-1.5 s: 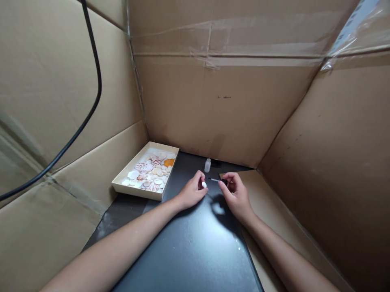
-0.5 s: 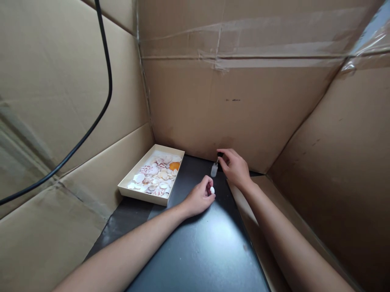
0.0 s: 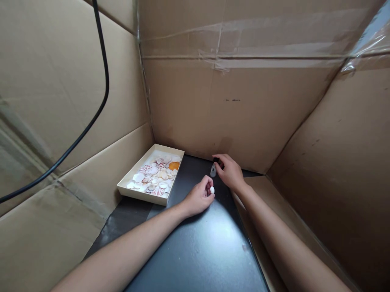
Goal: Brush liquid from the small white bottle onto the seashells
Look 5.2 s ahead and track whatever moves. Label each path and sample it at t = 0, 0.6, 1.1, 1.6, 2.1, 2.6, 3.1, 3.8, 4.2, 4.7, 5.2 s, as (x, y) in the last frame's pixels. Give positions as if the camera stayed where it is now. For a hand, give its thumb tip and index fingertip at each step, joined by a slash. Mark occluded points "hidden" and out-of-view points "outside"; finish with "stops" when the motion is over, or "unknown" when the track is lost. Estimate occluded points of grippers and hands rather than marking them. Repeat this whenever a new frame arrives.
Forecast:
small white seashell: (212, 190) (212, 190) (212, 189) (211, 190) (211, 189) (209, 181) (208, 178) stops
black-capped applicator brush: (216, 160) (217, 159) (222, 153) (230, 188) (226, 191) (223, 180) (221, 178) (218, 177) (219, 178) stops
left hand: (213, 195)/(212, 189) (213, 196)/(213, 189) (215, 195)/(212, 188) (215, 196)/(212, 189) (214, 194)/(213, 188) (212, 186)/(210, 179) (211, 183)/(209, 177) (208, 181)/(206, 175) stops
right hand: (217, 163)/(213, 156) (216, 163)/(213, 157) (223, 154)/(221, 147) (233, 188)/(235, 187) (228, 192)/(226, 191) (222, 179)/(221, 179) (222, 178)/(220, 176) (218, 178)/(217, 177) (219, 179)/(218, 177) (220, 181)/(220, 176) (219, 181)/(223, 178)

